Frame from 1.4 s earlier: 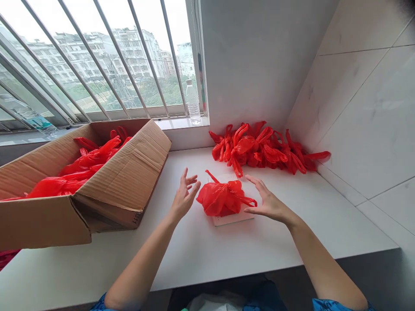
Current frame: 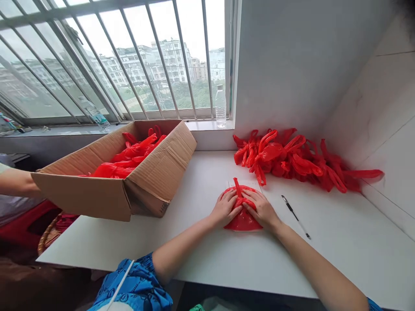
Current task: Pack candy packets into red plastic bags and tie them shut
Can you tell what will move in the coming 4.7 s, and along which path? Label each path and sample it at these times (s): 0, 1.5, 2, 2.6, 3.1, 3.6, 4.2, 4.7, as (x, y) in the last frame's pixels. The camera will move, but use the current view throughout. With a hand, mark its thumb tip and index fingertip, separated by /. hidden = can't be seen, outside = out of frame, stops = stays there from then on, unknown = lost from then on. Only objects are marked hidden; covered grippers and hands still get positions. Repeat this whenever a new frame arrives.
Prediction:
red plastic bag of candy: (241, 211) (107, 137) (119, 150) stops
left hand: (241, 207)/(242, 198) (100, 104)/(96, 119) (117, 124)/(101, 130) (186, 119)/(186, 120) (239, 187)/(239, 189) (237, 187)/(239, 187) (229, 176)/(232, 177) (225, 176)/(227, 178)

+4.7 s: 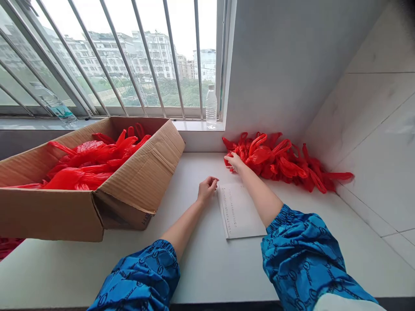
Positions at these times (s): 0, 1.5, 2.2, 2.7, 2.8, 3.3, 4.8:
red plastic bag of candy: (232, 162) (234, 194) (238, 204) (237, 197) (237, 198) (239, 195) (243, 209)
left hand: (217, 181)/(219, 183) (210, 181)/(210, 180) (227, 194)/(227, 195) (207, 181)/(208, 180) (214, 183)/(214, 178) (216, 184)/(217, 183) (228, 210)/(224, 211)
right hand: (224, 156)/(226, 153) (263, 191)/(261, 191) (252, 197)/(251, 199) (269, 188)/(268, 193) (266, 189)/(266, 193) (274, 184)/(272, 186) (242, 215)/(241, 204)

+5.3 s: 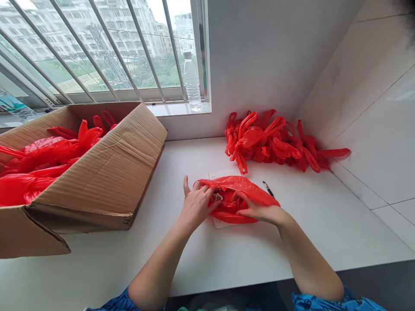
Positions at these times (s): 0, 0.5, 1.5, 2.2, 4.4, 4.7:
left hand: (218, 200)/(217, 194) (209, 201)/(212, 202) (220, 192)/(221, 185) (215, 190)/(213, 195) (215, 196)/(219, 194) (214, 198)/(218, 191)
right hand: (236, 211)/(231, 202) (240, 197)/(235, 198) (230, 195)/(230, 204) unknown

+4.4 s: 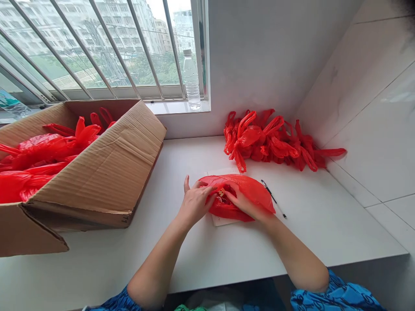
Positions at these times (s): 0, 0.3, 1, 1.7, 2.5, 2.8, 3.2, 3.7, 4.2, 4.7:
red candy packet with white label: hidden hidden hidden hidden (219, 204) (218, 204) (218, 204) (223, 192) stops
left hand: (214, 194)/(218, 192) (213, 196)/(217, 190) (215, 187)/(212, 191) (213, 190)/(212, 196) (214, 207)/(217, 196) (213, 207)/(217, 198) (213, 206)/(213, 201) (221, 197)/(220, 189) (223, 198)/(221, 180) (223, 201)/(223, 182)

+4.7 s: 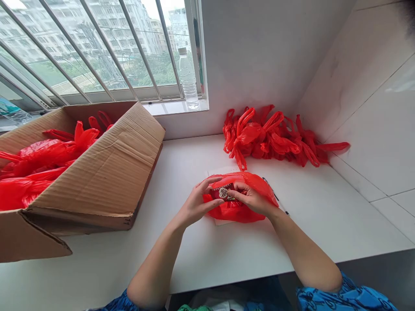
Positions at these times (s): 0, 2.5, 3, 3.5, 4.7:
left hand: (223, 201)/(223, 181) (232, 208)/(225, 213) (232, 212)/(231, 201) (223, 195)/(222, 198) (216, 193)/(217, 185)
right hand: (228, 192)/(240, 198) (236, 191)/(234, 192) (239, 191)/(232, 192) unknown

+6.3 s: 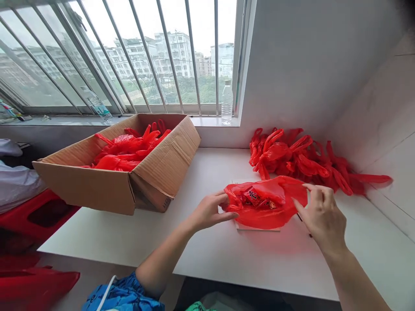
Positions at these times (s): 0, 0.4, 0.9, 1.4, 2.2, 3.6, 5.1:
red plastic bag of candy: (263, 203) (258, 194) (248, 176) (251, 180) (249, 169) (235, 181) (242, 180)
left hand: (236, 213)/(227, 213) (217, 183)/(219, 192) (220, 141)/(222, 139) (234, 166)/(239, 168) (224, 150)/(221, 140) (241, 168)/(244, 159) (230, 155)/(232, 149)
right hand: (298, 197)/(306, 185) (296, 184)/(300, 189) (286, 148)/(287, 147) (273, 183)/(277, 182) (286, 155)/(286, 159) (242, 172)/(240, 173) (257, 174)/(258, 173)

